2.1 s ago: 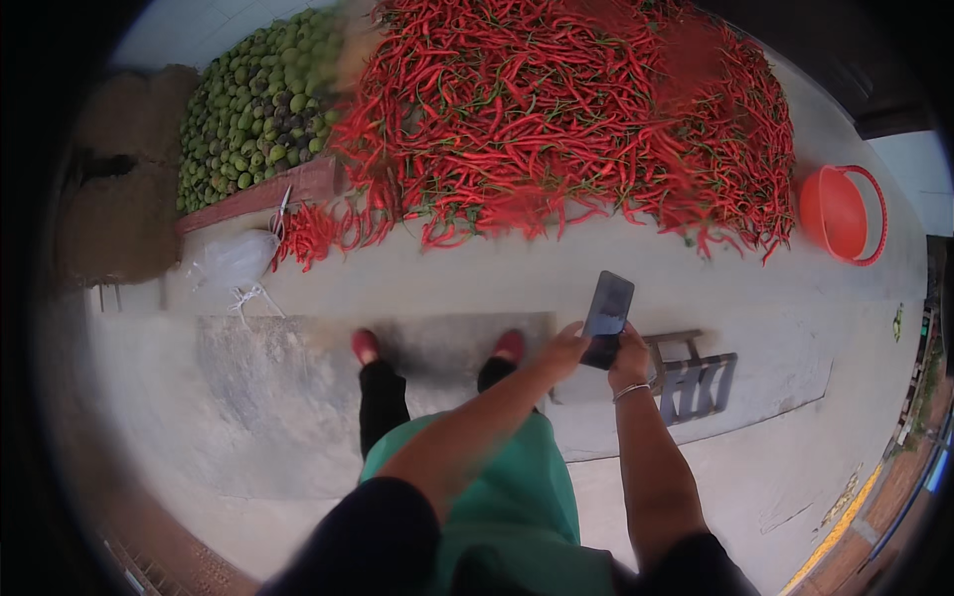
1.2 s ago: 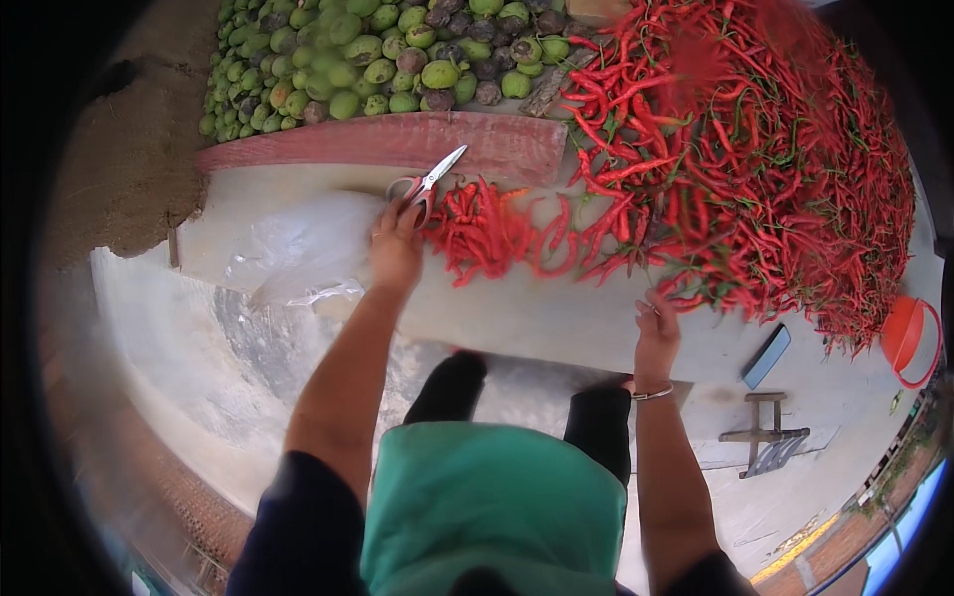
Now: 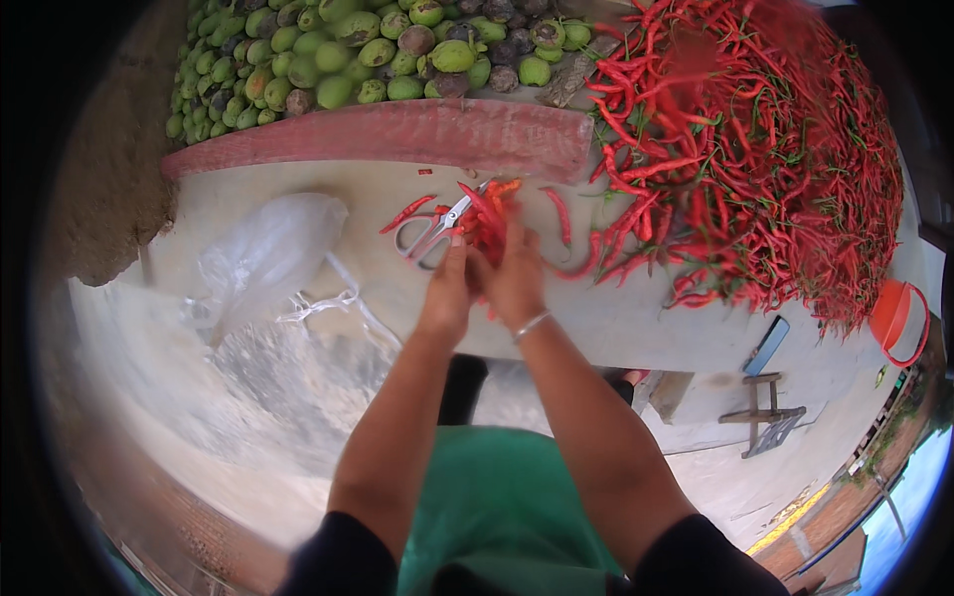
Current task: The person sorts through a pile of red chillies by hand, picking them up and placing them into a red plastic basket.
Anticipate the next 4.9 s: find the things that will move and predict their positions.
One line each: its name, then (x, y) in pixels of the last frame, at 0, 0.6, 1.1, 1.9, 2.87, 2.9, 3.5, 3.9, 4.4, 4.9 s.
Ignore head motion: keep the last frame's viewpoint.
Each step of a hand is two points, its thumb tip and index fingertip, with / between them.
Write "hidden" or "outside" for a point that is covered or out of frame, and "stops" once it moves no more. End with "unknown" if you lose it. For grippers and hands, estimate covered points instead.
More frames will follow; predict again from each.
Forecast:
bunch of red chillies: (486, 226) (698, 374) (934, 430) hidden hidden hidden hidden hidden hidden (884, 310)
few red chillies: hidden (544, 273) (544, 273) (544, 273) (519, 283) (522, 283) (558, 309) (482, 240) (764, 528) (839, 514)
left hand: (456, 238)/(475, 237) (676, 386)/(670, 361) unknown
right hand: (471, 252)/(512, 214) (671, 364)/(680, 328) (928, 430)/(917, 412) (636, 387)/(633, 372) (581, 339)/(581, 328) (581, 337)/(582, 327) (533, 319)/(536, 301) (599, 461)/(598, 453) (711, 517)/(705, 508) (808, 495)/(805, 489)

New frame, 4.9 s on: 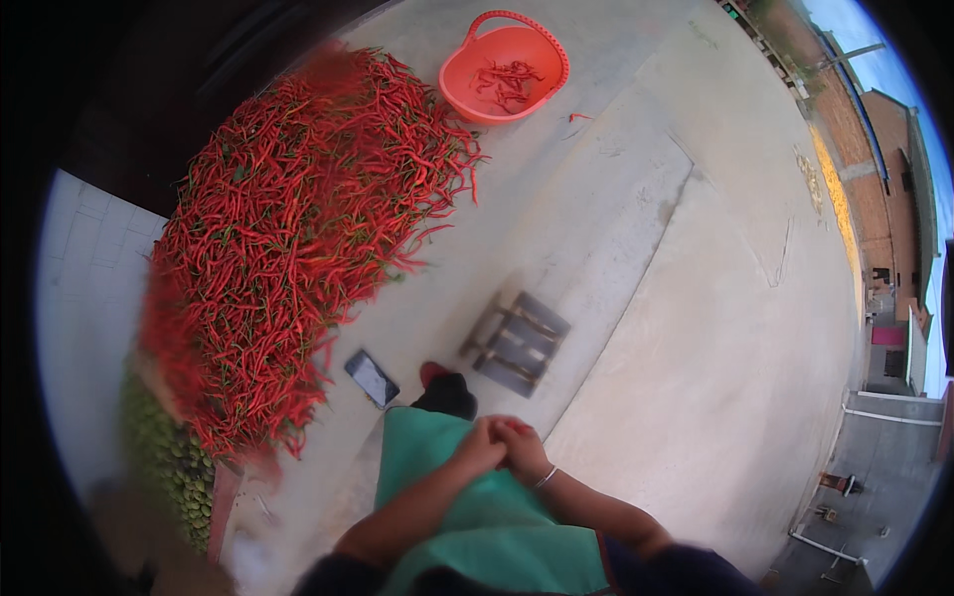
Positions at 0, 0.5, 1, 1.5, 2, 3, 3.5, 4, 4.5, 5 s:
few red chillies: (499, 434) (545, 194) hidden hidden hidden hidden hidden hidden hidden hidden
handful of red chillies: hidden hidden hidden hidden hidden hidden hidden hidden (419, 235) (396, 229)
left hand: (509, 442)/(500, 426) (518, 187)/(516, 195) (492, 127)/(492, 137) (493, 122)/(498, 131) (501, 159)/(502, 162) (534, 406)/(530, 409) (413, 286)/(406, 279) (402, 242)/(400, 234) (426, 239)/(423, 240) (408, 225)/(401, 223)
right hand: (501, 422)/(491, 422) (557, 171)/(551, 173) (569, 137)/(566, 141) (565, 128)/(566, 129) (543, 117)/(539, 104) (644, 242)/(641, 245) (478, 225)/(471, 225) (424, 230)/(420, 227) (419, 201)/(419, 200) (446, 180)/(439, 182)

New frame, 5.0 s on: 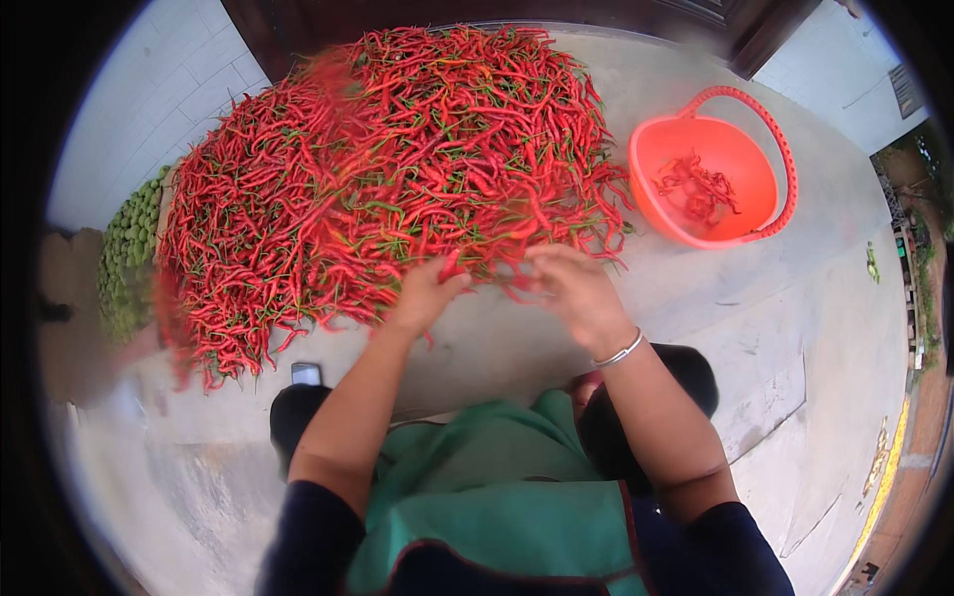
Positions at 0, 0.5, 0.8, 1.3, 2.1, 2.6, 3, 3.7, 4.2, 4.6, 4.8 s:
handful of red chillies: (446, 274) (422, 277) (399, 273) (420, 281) (415, 316) (416, 303) (440, 324) hidden hidden hidden hidden
left hand: (463, 281)/(459, 272) (446, 277)/(444, 292) (391, 236)/(399, 255) (410, 238)/(427, 251) (415, 320)/(414, 308) (432, 299)/(417, 298) (466, 309)/(470, 319) (659, 158)/(648, 166) (579, 269)/(577, 263) (573, 254)/(572, 255) (565, 237)/(570, 239)
right hand: (542, 260)/(531, 255) (438, 262)/(449, 259) (458, 270)/(447, 275) (450, 304)/(462, 304) (513, 350)/(503, 332) (489, 319)/(486, 310) (471, 296)/(467, 293) (707, 229)/(706, 226) (601, 295)/(603, 291) (590, 248)/(582, 249) (583, 232)/(579, 231)

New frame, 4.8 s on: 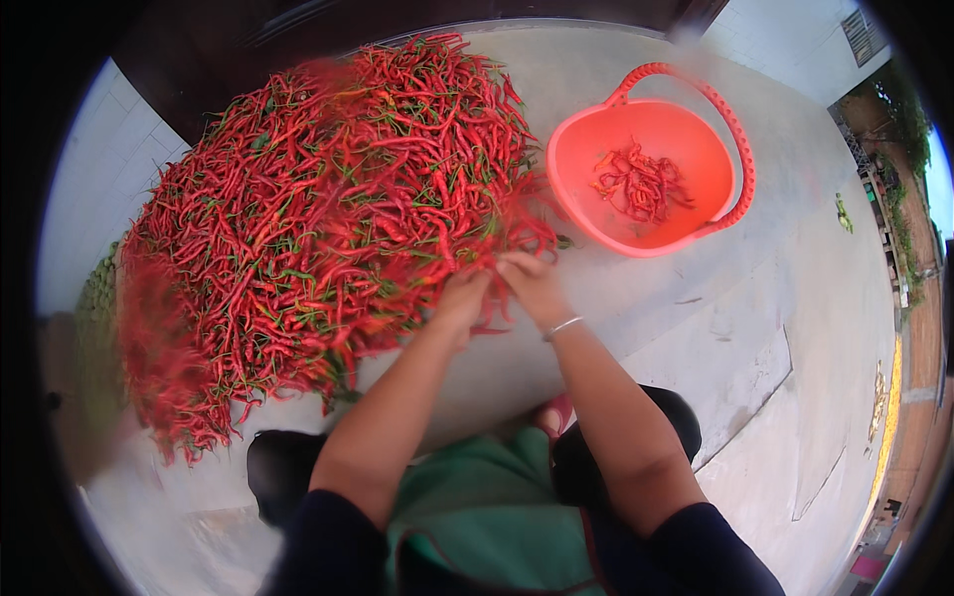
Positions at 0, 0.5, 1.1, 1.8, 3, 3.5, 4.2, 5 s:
handful of red chillies: (486, 286) (343, 363) (339, 358) (351, 376) (376, 421) (399, 371) hidden hidden
handful of red chillies: hidden hidden hidden hidden hidden hidden (468, 255) (247, 321)
left hand: (485, 273)/(493, 271) (346, 349)/(362, 340) (336, 360)/(351, 352) (361, 376)/(380, 358) (396, 391)/(405, 403) (410, 343)/(418, 345) (491, 287)/(478, 262) (219, 293)/(234, 294)
right hand: (501, 267)/(498, 264) (372, 378)/(361, 366) (355, 289)/(355, 297) (346, 334)/(343, 342) (362, 365)/(369, 359) (472, 448)/(472, 425) (593, 300)/(605, 283) (331, 319)/(332, 283)

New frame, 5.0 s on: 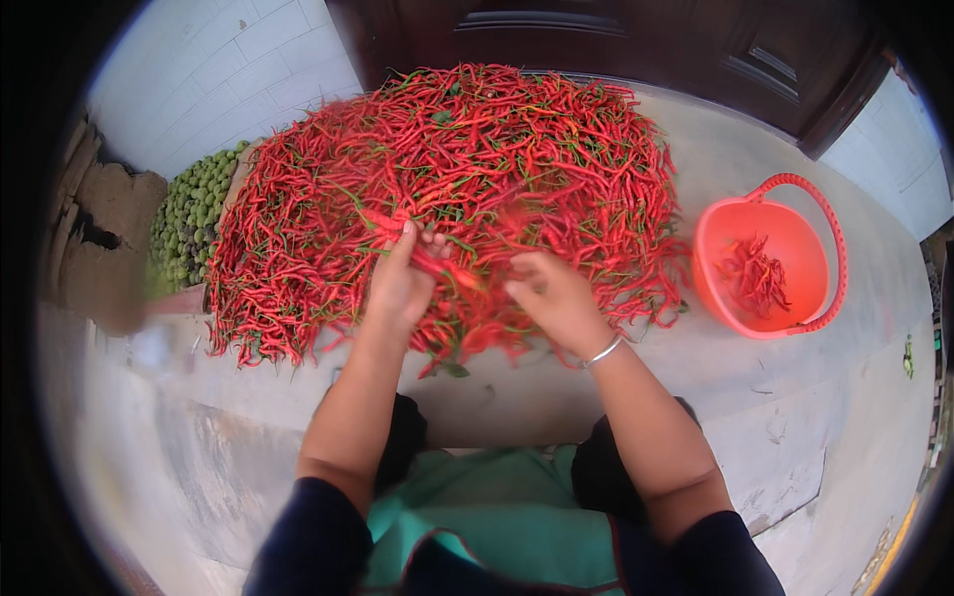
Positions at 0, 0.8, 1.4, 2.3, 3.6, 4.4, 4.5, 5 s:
handful of red chillies: (422, 256) (453, 272) (485, 300) (484, 295) (438, 285) (442, 341) (440, 337) (480, 339)
left hand: (406, 221)/(420, 228) (465, 254)/(474, 262) (502, 302)/(508, 305) (474, 246)/(496, 244) (458, 264)/(455, 265) (462, 332)/(455, 340) (458, 325)/(453, 333) (497, 330)/(509, 319)
right hand: (512, 287)/(519, 259) (523, 248)/(515, 243) (498, 281)/(491, 270) (493, 290)/(503, 269) (497, 357)/(510, 352) (492, 397)/(499, 387) (487, 399)/(494, 389) (498, 311)/(504, 329)

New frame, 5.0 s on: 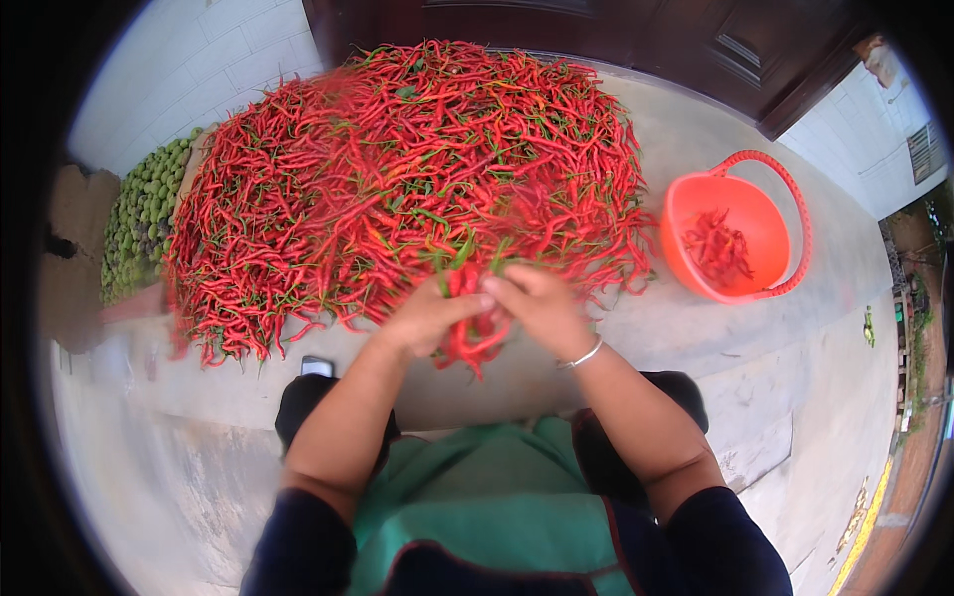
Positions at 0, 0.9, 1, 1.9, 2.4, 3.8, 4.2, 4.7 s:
handful of red chillies: (470, 310) (478, 302) (479, 301) (487, 311) (483, 320) (481, 334) (490, 327) (587, 334)
left hand: (487, 300)/(496, 289) (496, 290)/(500, 285) (501, 298)/(505, 291) (502, 313)/(504, 301) (505, 322)/(506, 321) (489, 349)/(486, 344) (510, 346)/(512, 344) (605, 342)/(602, 333)
right hand: (489, 279)/(493, 299) (518, 257)/(513, 246) (515, 261)/(505, 265) (510, 268)/(519, 262) (502, 278)/(500, 273) (501, 300)/(505, 304) (513, 284)/(512, 291) (634, 282)/(638, 280)

